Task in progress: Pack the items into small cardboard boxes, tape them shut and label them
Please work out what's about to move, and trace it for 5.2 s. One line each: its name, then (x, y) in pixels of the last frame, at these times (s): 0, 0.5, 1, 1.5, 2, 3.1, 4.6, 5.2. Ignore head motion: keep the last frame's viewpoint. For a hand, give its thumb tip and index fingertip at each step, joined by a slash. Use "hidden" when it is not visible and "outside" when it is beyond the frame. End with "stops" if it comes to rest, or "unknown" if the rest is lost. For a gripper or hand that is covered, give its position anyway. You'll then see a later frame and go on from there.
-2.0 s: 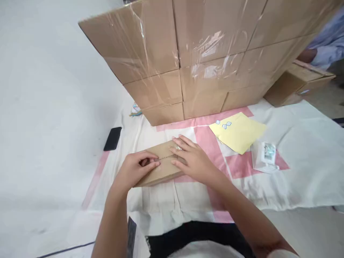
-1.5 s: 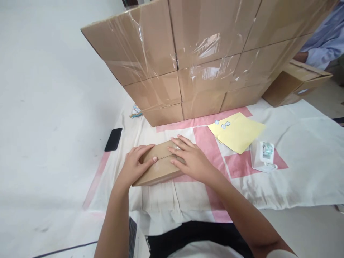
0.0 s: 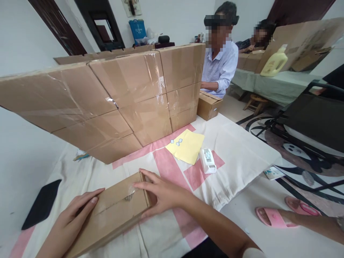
small cardboard box: (112, 213) (106, 216) (106, 216) (106, 216) (106, 216) (122, 184) (118, 186) (116, 189)
small blue-edged label sticker: (172, 141) (172, 141) (172, 141) (170, 142) (165, 140) (159, 176) (123, 164) (129, 154)
left hand: (98, 197)/(105, 187) (155, 224)/(163, 208) (173, 142)/(171, 139) (170, 143)/(170, 140) (162, 140)/(165, 136) (111, 186)/(90, 177) (98, 194)/(101, 192) (115, 202)/(107, 194)
right hand: (143, 225)/(132, 184) (185, 157)/(182, 157) (178, 164)/(178, 157) (178, 164)/(177, 157) (177, 161)/(176, 154) (157, 175)/(162, 180) (120, 168)/(122, 165) (128, 154)/(132, 157)

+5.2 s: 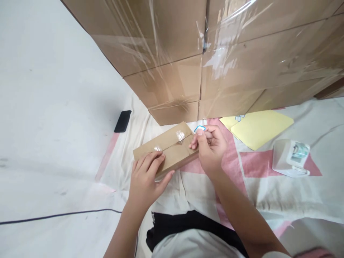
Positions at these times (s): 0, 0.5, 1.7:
small cardboard box: (166, 150) (167, 149) (158, 154)
small blue-edged label sticker: (199, 129) (203, 125) (200, 146)
left hand: (170, 169)/(165, 159) (169, 168)/(166, 155) (161, 170)/(167, 158)
right hand: (199, 130)/(200, 134) (204, 124)/(206, 132) (194, 145)/(201, 148)

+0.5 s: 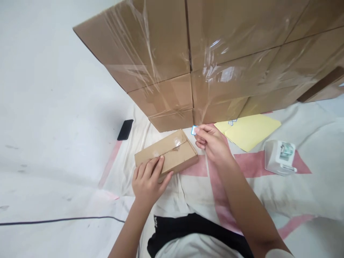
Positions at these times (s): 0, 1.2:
small cardboard box: (167, 155) (157, 159)
small blue-edged label sticker: (194, 130) (196, 149)
left hand: (168, 171)/(164, 158) (160, 174)/(165, 161)
right hand: (194, 129)/(198, 136) (189, 149)/(197, 151)

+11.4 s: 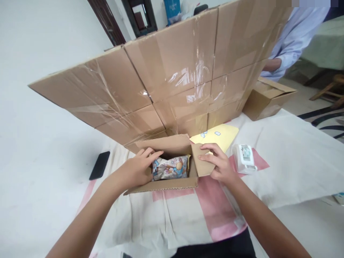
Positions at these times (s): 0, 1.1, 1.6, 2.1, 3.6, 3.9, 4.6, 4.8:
small cardboard box: (167, 166) (169, 160) (169, 162) (169, 167) (173, 162) (175, 163) (173, 165) (173, 165)
left hand: (147, 170)/(163, 152) (160, 162)/(156, 166) (161, 163)/(161, 161) (137, 190)/(148, 170) (176, 179)/(174, 159) (178, 177)/(175, 158) unknown
right hand: (205, 161)/(199, 159) (203, 164)/(198, 157) (202, 166)/(199, 158) (201, 185)/(189, 164) (194, 165)/(183, 156) (188, 177)/(183, 158) (239, 163)/(232, 151) (266, 157)/(258, 159)

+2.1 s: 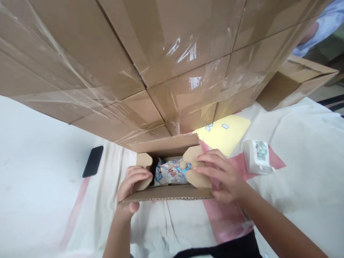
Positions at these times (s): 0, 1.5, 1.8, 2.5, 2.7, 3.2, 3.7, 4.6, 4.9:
small cardboard box: (169, 171) (172, 166) (176, 166) (170, 179) stops
white tape dispenser: (257, 157) (257, 157) (257, 157) (257, 157) (259, 158) (257, 159) (261, 164) stops
left hand: (130, 205)/(144, 175) (178, 184)/(175, 161) (180, 182)/(177, 160) unknown
right hand: (211, 199)/(196, 171) (201, 171)/(188, 159) (193, 186)/(187, 162) (264, 173)/(253, 155) (289, 158)/(276, 160) (266, 159)/(271, 168) (269, 160)/(277, 168) (278, 176)/(287, 189) (284, 181)/(287, 194)

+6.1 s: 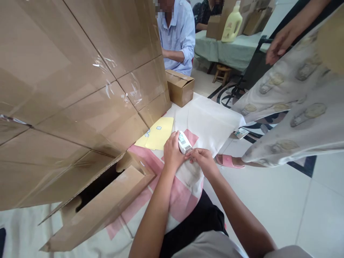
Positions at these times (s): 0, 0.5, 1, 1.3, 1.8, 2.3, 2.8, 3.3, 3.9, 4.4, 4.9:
small cardboard box: (99, 203) (99, 203) (99, 203) (99, 203) (99, 203) (99, 203) (93, 190) (97, 186) (105, 183) (99, 195) (97, 208)
strip of clear tape: hidden hidden (189, 151) (193, 161) (152, 206) outside (47, 223) (68, 200) (84, 186) (80, 201) (80, 201)
left hand: (189, 150)/(178, 131) (189, 151)/(178, 131) (187, 149)/(178, 132) (188, 151)/(179, 132) (158, 196)/(164, 199) outside (70, 211)/(77, 217) (86, 194)/(88, 196) (98, 186)/(90, 171) (88, 189)/(85, 181) (76, 215)/(70, 208)
right hand: (189, 152)/(190, 159) (188, 152)/(196, 160) (188, 155)/(190, 161) (194, 156)/(196, 166) (160, 202)/(178, 212) (134, 183)/(131, 177) (116, 175)/(103, 177) (118, 181)/(108, 178) (120, 179)/(110, 178) (116, 190)/(109, 187) (118, 217)/(100, 185)

